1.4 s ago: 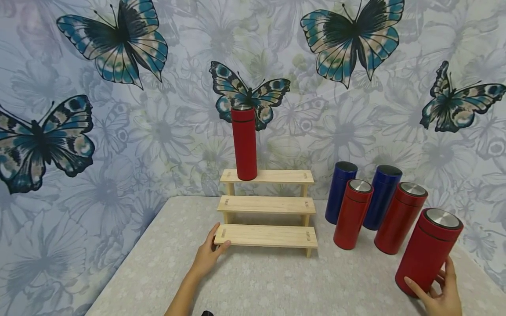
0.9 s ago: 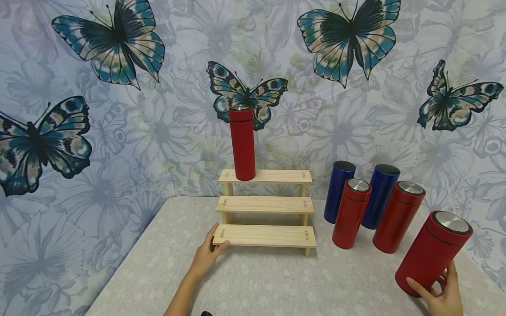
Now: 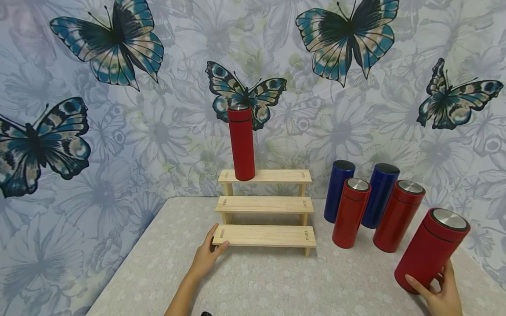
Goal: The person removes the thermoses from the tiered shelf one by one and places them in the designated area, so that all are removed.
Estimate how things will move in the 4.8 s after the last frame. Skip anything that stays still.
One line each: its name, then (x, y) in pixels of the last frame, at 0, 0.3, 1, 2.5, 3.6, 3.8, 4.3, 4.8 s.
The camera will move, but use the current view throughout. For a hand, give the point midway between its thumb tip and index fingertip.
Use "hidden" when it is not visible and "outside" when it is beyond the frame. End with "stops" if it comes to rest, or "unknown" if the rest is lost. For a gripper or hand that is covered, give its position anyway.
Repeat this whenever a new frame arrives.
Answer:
red thermos with silver lid: (242, 143) (242, 143) (242, 143) (242, 143) (243, 145) (243, 147) (260, 159) (294, 167)
right hand: (416, 258) (415, 256) (451, 257) (246, 156) (237, 148) (238, 150) (255, 166) (291, 178)

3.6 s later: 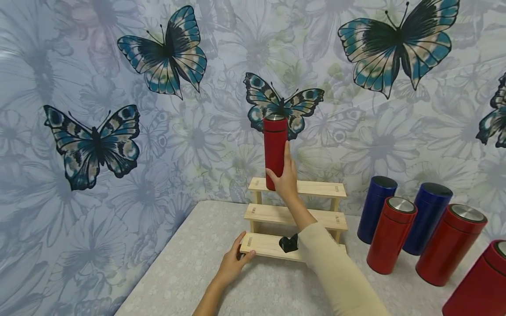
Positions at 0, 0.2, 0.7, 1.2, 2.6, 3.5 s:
red thermos with silver lid: (275, 153) (275, 155) (292, 168) (329, 180) (425, 266) (419, 280)
right hand: (270, 156) (271, 158) (288, 176) (326, 192) (422, 273) (410, 278)

